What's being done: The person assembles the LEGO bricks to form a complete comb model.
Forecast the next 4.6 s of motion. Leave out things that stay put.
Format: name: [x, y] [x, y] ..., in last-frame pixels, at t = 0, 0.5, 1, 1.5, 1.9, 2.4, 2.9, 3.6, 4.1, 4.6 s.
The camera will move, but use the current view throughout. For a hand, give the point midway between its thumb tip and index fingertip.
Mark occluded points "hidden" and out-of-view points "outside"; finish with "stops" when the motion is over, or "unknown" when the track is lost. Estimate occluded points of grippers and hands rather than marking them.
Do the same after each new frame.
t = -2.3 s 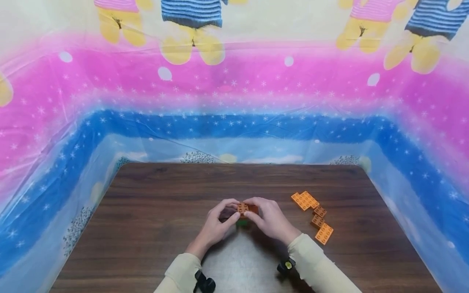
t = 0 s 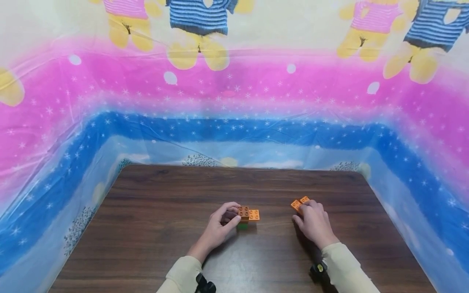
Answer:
orange 2x4 LEGO brick: [299, 208] [297, 208] [295, 208] [295, 209] [294, 209] [293, 208] [289, 205] [281, 205] [274, 205] [268, 205]
right hand: [288, 212] [289, 208] [289, 210] [289, 209] [290, 210] [289, 208] [284, 204] [276, 203] [269, 203] [264, 203]

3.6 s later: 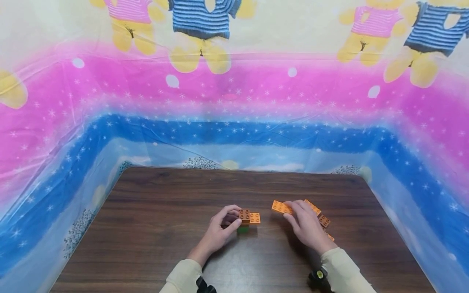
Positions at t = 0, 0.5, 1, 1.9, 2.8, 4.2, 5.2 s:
orange 2x4 LEGO brick: [282, 208] [275, 208] [269, 208] [258, 210] [251, 212] stops
right hand: [277, 206] [270, 206] [265, 206] [255, 207] [249, 208] [247, 209] [245, 208]

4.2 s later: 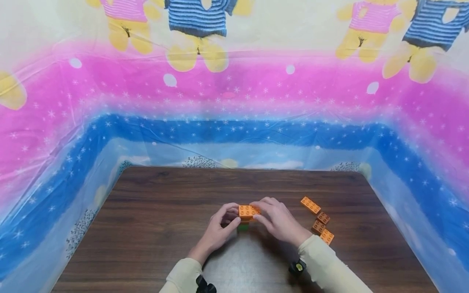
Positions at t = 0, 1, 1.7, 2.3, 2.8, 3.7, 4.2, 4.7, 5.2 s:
right hand: [246, 208] [244, 207] [243, 208] [245, 207] [259, 207] [292, 214] [299, 216] [302, 218] [304, 222]

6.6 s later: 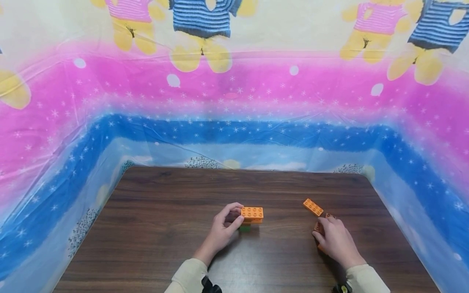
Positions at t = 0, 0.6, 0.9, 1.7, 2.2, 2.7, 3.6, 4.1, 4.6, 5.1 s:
brown 2x2 LEGO brick: [320, 227] [317, 226] [314, 224] [306, 218] [296, 214] [288, 209] [265, 204] [255, 204] [250, 207] [248, 208]
right hand: [306, 223] [304, 221] [302, 218] [296, 214] [286, 210] [278, 206] [257, 201] [248, 203] [242, 205] [241, 206]

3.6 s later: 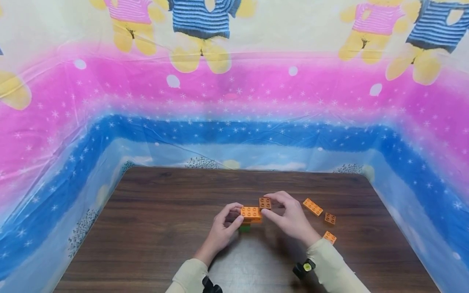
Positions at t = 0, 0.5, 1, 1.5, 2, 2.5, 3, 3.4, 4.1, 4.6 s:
brown 2x2 LEGO brick: [265, 203] [255, 204] [249, 207] stops
right hand: [257, 201] [248, 202] [242, 205] [240, 206] [240, 206] [240, 206] [242, 206] [242, 206] [265, 207] [289, 213]

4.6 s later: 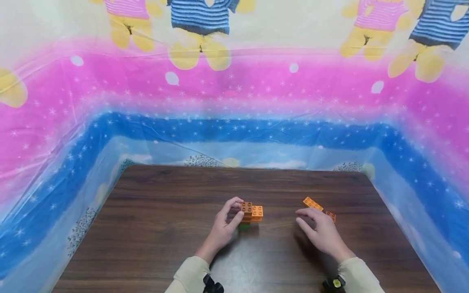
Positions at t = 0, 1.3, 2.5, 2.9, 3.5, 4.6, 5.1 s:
orange 2x4 LEGO brick: hidden [326, 240] [320, 231] [313, 225] [300, 215] [269, 205] [257, 205]
right hand: [289, 212] [316, 234] [308, 226] [302, 219] [290, 210] [261, 201] [250, 202]

